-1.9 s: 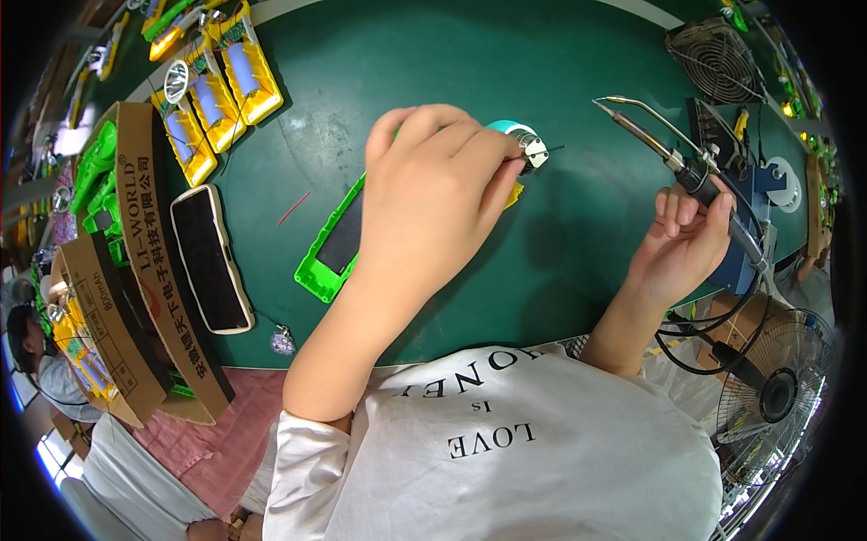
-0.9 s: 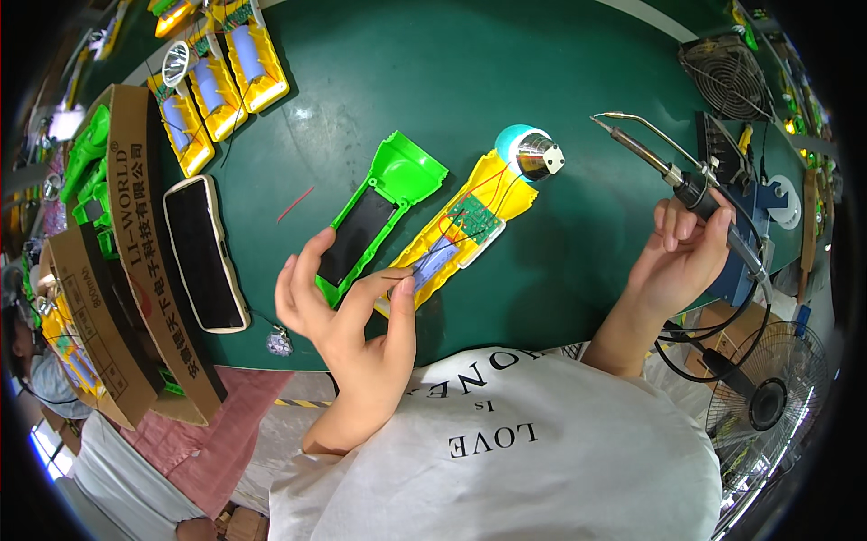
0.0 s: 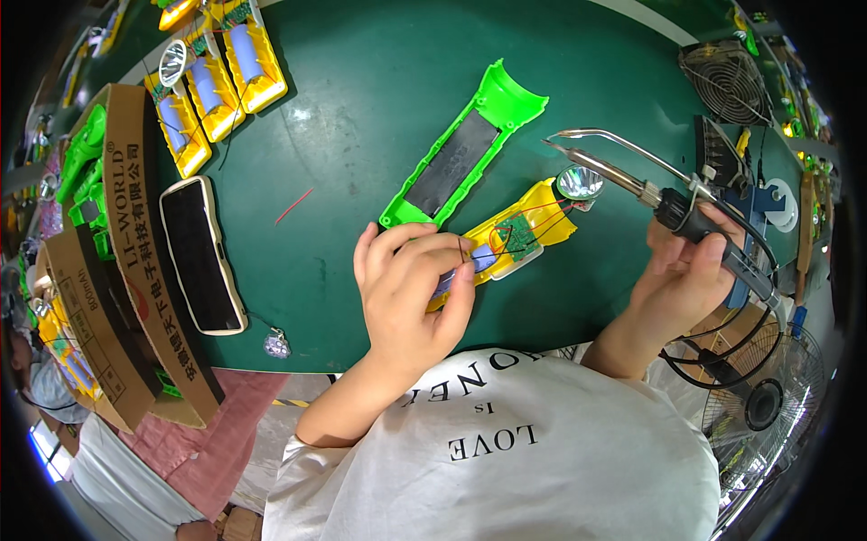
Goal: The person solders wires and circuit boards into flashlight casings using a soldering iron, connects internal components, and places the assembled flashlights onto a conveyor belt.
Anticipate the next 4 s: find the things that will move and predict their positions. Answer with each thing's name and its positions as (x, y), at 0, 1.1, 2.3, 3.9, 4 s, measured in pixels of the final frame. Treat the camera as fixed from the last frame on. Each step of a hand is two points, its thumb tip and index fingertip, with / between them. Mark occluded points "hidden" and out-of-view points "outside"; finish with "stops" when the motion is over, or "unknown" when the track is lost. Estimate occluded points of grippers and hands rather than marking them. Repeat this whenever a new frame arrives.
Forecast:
black-handled soldering iron: (681, 215) (586, 182) (557, 191) (548, 192) (548, 193)
green flashlight casing half: (462, 151) (464, 149) (480, 147) stops
left hand: (465, 265)/(464, 264) (419, 237)/(415, 225) (427, 223)/(419, 220) stops
right hand: (720, 239)/(704, 201) (586, 183)/(602, 162) (555, 192)/(575, 168) (553, 197)/(561, 172) (553, 197)/(561, 172)

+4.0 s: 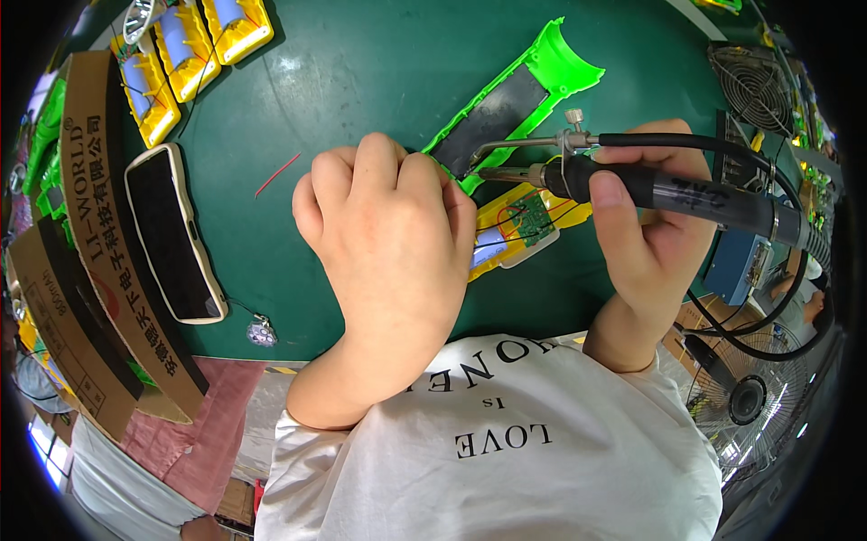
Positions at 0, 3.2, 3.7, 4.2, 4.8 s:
black-handled soldering iron: (588, 180) (594, 175) (587, 173) (595, 170) (690, 178)
left hand: (435, 189)/(431, 190) (438, 188)/(432, 186) (426, 190)/(420, 188) (421, 190)/(412, 189) (412, 170)/(408, 140)
right hand: (593, 186)/(604, 158) (601, 180)/(613, 149) (594, 178)/(606, 147) (604, 177)/(619, 148) (706, 178)/(707, 158)

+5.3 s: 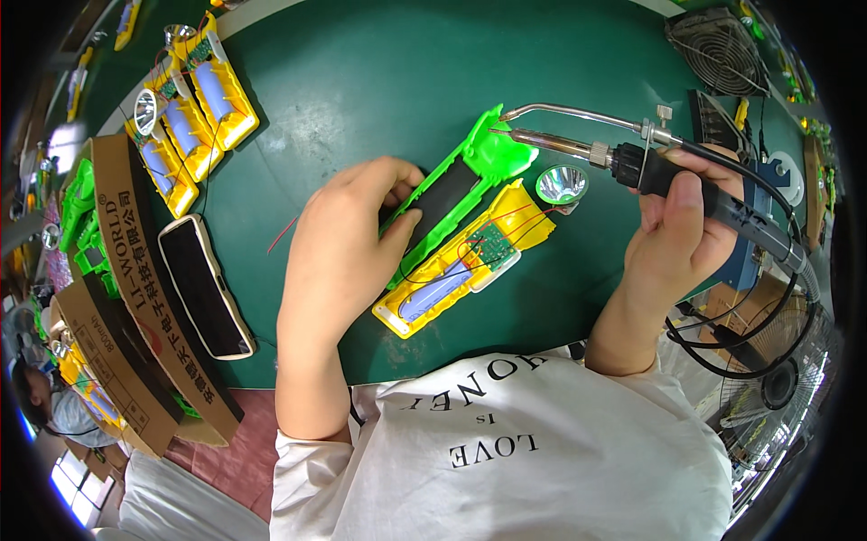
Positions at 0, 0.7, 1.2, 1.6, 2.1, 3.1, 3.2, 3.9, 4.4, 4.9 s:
black-handled soldering iron: (653, 172) (675, 158) (656, 173) (601, 198) (567, 202) (553, 202) stops
left hand: (410, 212)/(408, 184) (500, 234)/(497, 217) (454, 222)/(450, 219) (444, 217)/(440, 217) (444, 219)/(435, 233) unknown
right hand: (669, 171)/(671, 155) (704, 159)/(695, 144) (683, 172)/(679, 153) (612, 213)/(625, 177) (555, 220)/(574, 187) (538, 215)/(557, 186) stops

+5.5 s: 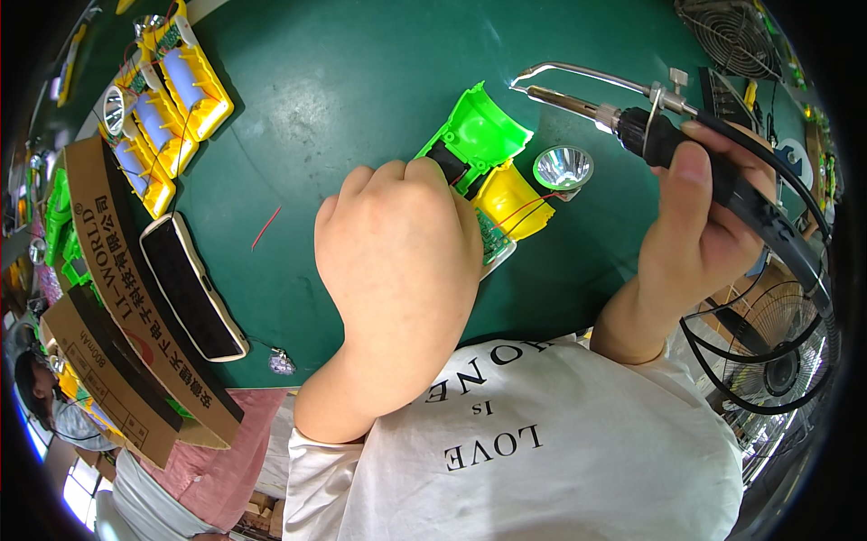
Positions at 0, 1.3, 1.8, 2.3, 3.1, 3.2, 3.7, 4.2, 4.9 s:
black-handled soldering iron: (660, 139) (648, 126) (648, 133) (649, 139) (576, 185) (576, 186) (578, 185) (580, 184) (641, 163)
right hand: (682, 139)/(687, 123) (666, 127)/(677, 110) unknown

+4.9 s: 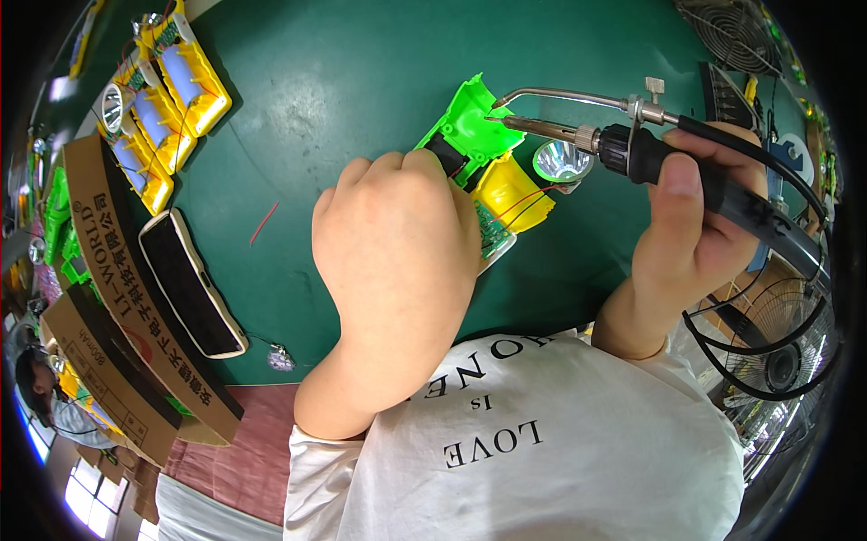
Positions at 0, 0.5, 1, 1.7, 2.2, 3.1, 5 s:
black-handled soldering iron: (643, 154) (658, 146) (664, 124) (755, 150) (750, 203) (715, 206) (708, 192)
green flashlight casing half: (443, 150) (443, 150) (426, 174) (429, 182) (470, 236) hidden hidden
yellow flashlight half with battery, circuit board and reflector: (492, 226) (492, 226) (492, 226) (492, 226) (481, 250) hidden outside
yellow flashlight half with battery, circuit board and reflector: (186, 70) (186, 70) (186, 70) (186, 70) (186, 70) (186, 70) (278, 70)
left hand: (436, 194)/(428, 205) (436, 195)/(426, 205) (383, 224)/(363, 191) (398, 249)/(374, 208) (438, 286)/(421, 232) unknown
right hand: (668, 154)/(674, 125) (678, 140)/(685, 125) (680, 120)/(687, 115) (782, 155)/(771, 139) (777, 209)/(765, 195) (733, 218)/(722, 200) (721, 196)/(718, 181)

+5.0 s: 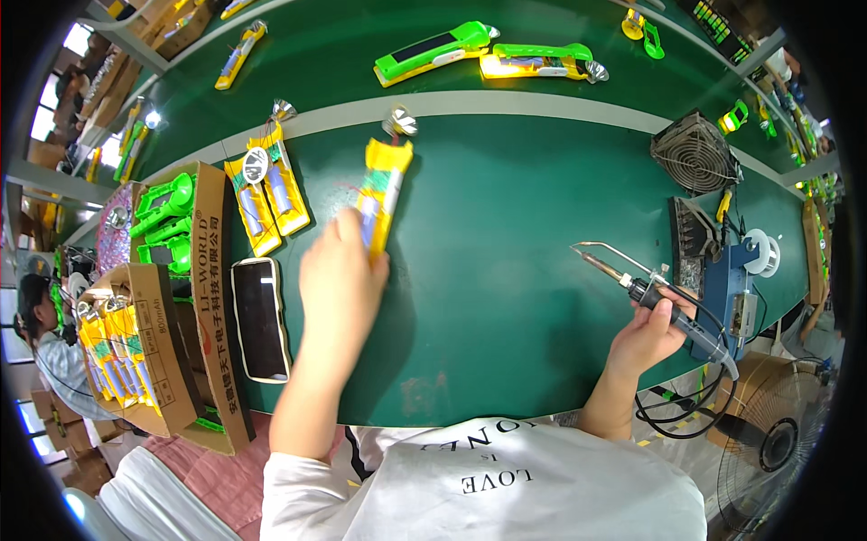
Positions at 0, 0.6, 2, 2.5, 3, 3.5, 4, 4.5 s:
black-handled soldering iron: (652, 298) (651, 292) (583, 319) (567, 323) (558, 322) stops
yellow flashlight half with battery, circuit board and reflector: (379, 197) (473, 308) stops
left hand: (368, 250)/(347, 218) (454, 332)/(451, 314) (443, 321)/(449, 313) stops
right hand: (661, 298)/(661, 289) (668, 297)/(664, 281) (595, 324)/(598, 307) (570, 333)/(584, 307) (557, 335)/(574, 308) stops

